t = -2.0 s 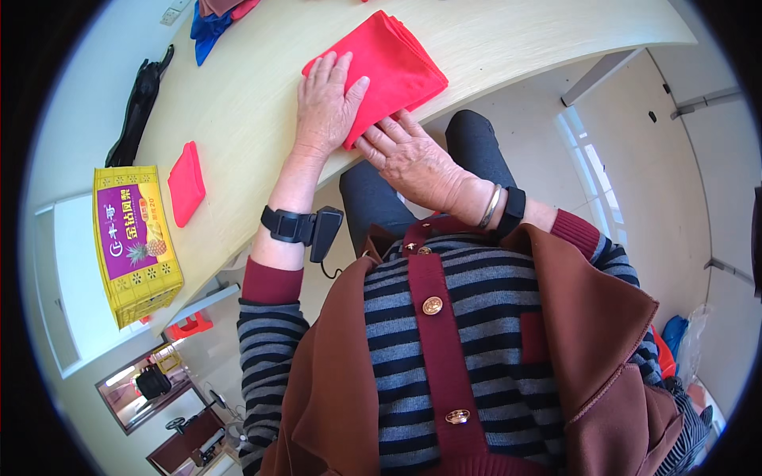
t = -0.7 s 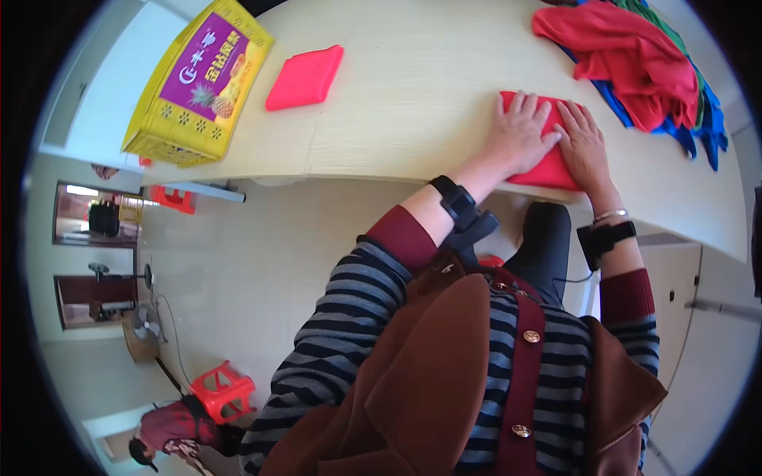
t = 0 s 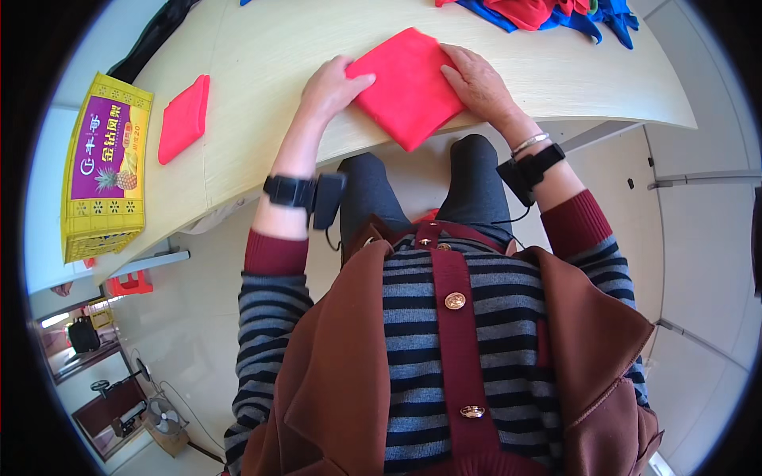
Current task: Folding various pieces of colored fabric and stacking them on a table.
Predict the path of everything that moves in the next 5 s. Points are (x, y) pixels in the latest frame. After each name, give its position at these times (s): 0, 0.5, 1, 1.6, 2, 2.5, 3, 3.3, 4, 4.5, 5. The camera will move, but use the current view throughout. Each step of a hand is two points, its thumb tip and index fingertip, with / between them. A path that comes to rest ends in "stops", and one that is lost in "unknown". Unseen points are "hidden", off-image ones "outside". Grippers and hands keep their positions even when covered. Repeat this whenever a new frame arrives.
folded red cloth: (408, 87) (367, 121) (363, 139) (171, 128) (166, 122) (168, 123) (158, 127) stops
red cloth: (530, 11) (530, 11) (530, 11) (530, 11) (530, 11) (530, 11) (530, 11) (530, 11) (530, 11) outside hidden
left hand: (366, 77)/(346, 60) (321, 157)/(307, 162) (311, 169)/(316, 171) (167, 129)/(177, 117) (158, 131)/(159, 130) (162, 131)/(164, 132) (172, 149)/(169, 148) (170, 149)/(169, 149) (199, 292)/(202, 297) (185, 283)/(186, 281) (150, 135)/(149, 127)
right hand: (439, 67)/(440, 45) (446, 137)/(441, 148) (410, 151)/(402, 160) (218, 84)/(226, 101) (178, 112)/(188, 116) (189, 110)/(196, 114) (200, 114)/(207, 119) (225, 108)/(230, 116) outside/(422, 4) outside unknown

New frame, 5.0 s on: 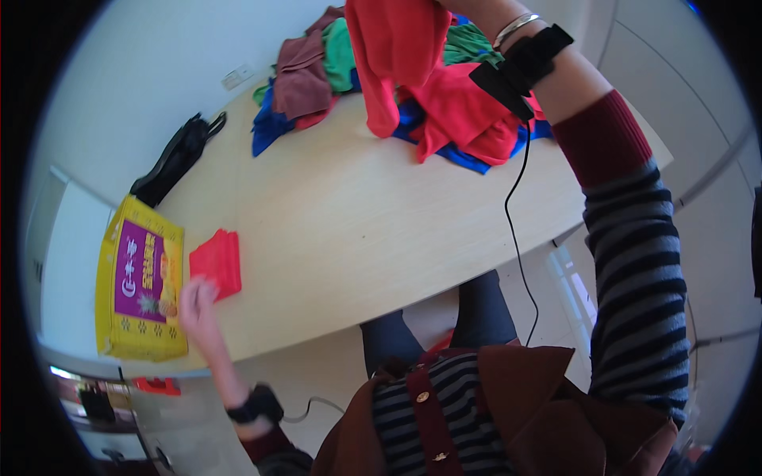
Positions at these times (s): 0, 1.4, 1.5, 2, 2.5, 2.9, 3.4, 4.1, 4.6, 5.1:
red cloth: (395, 42) (302, 243) (302, 245) (319, 213) (324, 187) (406, 170) (350, 194) (375, 281) (373, 289) (352, 276)
left hand: (203, 287)/(201, 279) (267, 157)/(286, 148) (264, 159)/(282, 149) (254, 167)/(255, 160) (223, 201)/(217, 202) (208, 213)/(212, 211) (159, 244)/(163, 230) (257, 375)/(255, 370) (218, 378)/(214, 364) (150, 338)/(147, 325)
right hand: outside (287, 160)/(283, 140) (297, 155)/(293, 138) (392, 118)/(384, 119) (495, 18)/(478, 19) (596, 23)/(588, 17) (596, 46)/(586, 38) (558, 255)/(550, 250) (565, 227)/(558, 221) (597, 128)/(580, 117)

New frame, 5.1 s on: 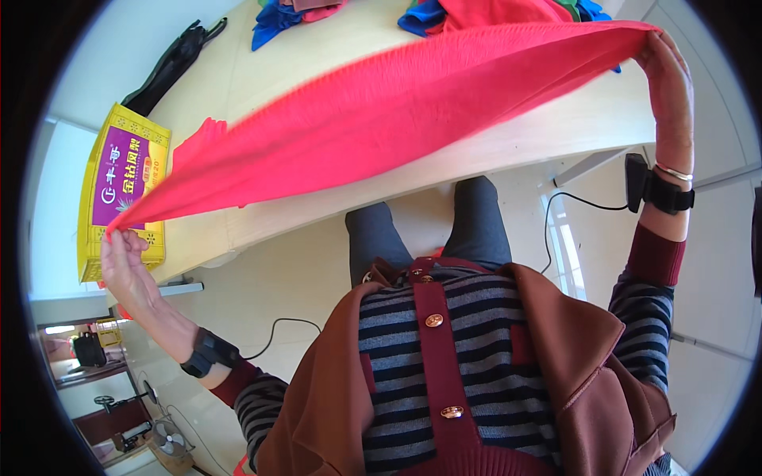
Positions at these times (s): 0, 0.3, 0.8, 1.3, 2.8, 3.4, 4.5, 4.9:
red cloth: (387, 117) (371, 142) (409, 165) (390, 144) (411, 101) (412, 11) (341, 96) (375, 91)
left hand: (118, 235)/(117, 221) (110, 213)/(118, 193) (205, 155)/(217, 148) (224, 105)/(228, 105) (369, 50)/(360, 41) outside (244, 217)/(243, 209) (351, 60)/(351, 53)
right hand: (659, 37)/(642, 23) (625, 23)/(610, 19) (566, 46)/(561, 49) (498, 11)/(489, 17) (415, 102)/(425, 103) unknown

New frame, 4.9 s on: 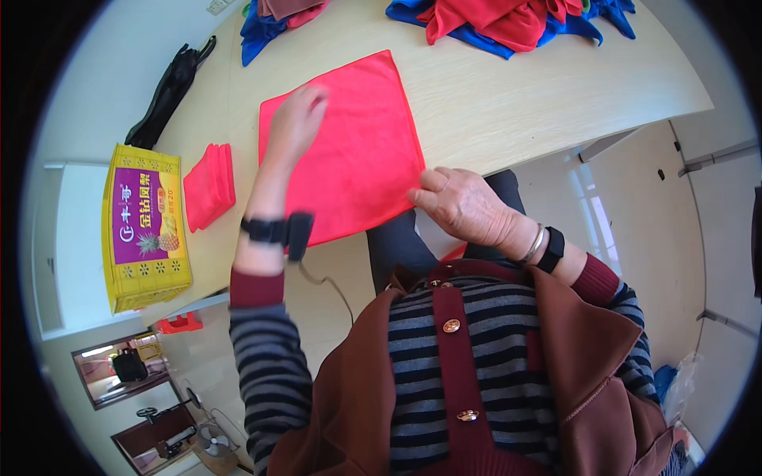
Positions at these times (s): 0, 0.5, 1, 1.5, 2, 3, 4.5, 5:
red cloth: (345, 149) (368, 168) (370, 176) (373, 178) (379, 124) (305, 58) (372, 175) (372, 175)
left hand: (324, 103)/(322, 93) (370, 84)/(369, 80) (374, 89)/(372, 86) (383, 86)/(382, 83) (208, 44)/(206, 40) (164, 119)/(164, 111) (326, 144)/(309, 124) (358, 133)/(343, 109)
right hand: (430, 204)/(420, 197) (422, 239)/(417, 230) (419, 245)/(421, 245) (422, 248)/(420, 245) (498, 140)/(481, 119) outside (385, 112)/(391, 78) (369, 133)/(367, 98)

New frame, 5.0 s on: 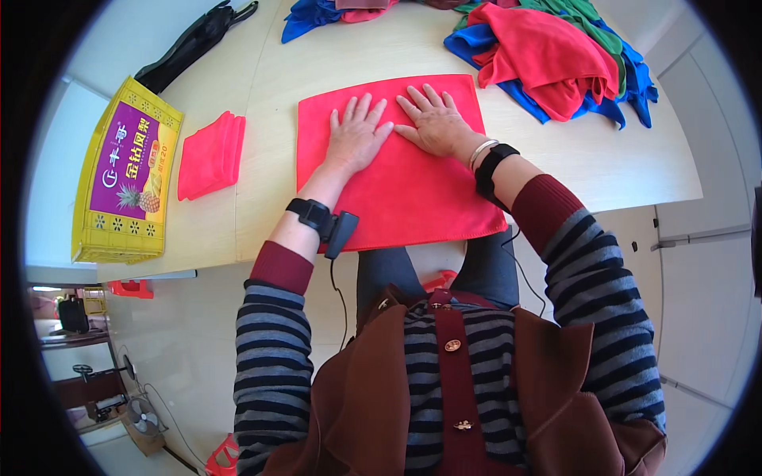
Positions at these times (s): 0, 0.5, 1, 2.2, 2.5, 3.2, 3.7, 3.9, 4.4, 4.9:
left hand: (386, 122)/(375, 93) (385, 119)/(374, 94) (393, 114)/(384, 88) (359, 202)/(340, 169) (359, 210)/(340, 176) (358, 251)/(346, 211) (315, 248)/(323, 226) (309, 246)/(316, 228) (294, 251)/(296, 243) (302, 142)/(304, 139)

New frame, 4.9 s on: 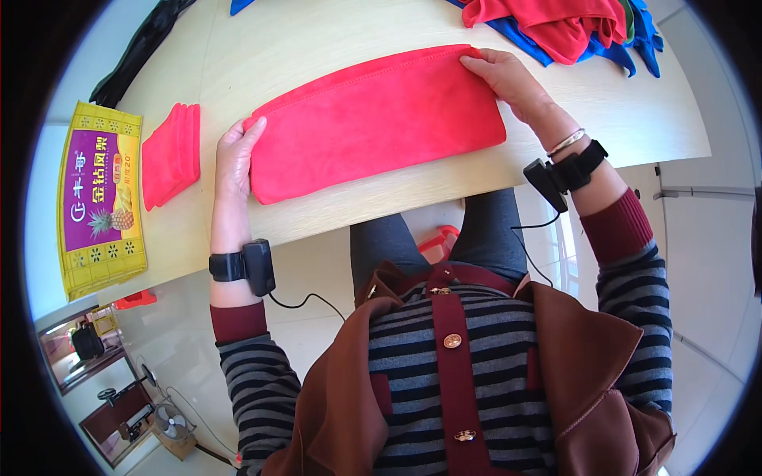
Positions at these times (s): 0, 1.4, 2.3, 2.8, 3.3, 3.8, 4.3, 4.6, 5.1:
left hand: (262, 119)/(266, 115) (264, 168)/(252, 157) (298, 161)/(279, 136) (364, 167)/(335, 130) (352, 156)/(323, 119) unknown
right hand: (459, 56)/(459, 58) (484, 112)/(485, 85) (447, 117)/(442, 85) (414, 134)/(421, 89) (438, 109)/(447, 66) (427, 108)/(436, 67) (431, 112)/(437, 71) (430, 111)/(435, 73) unknown

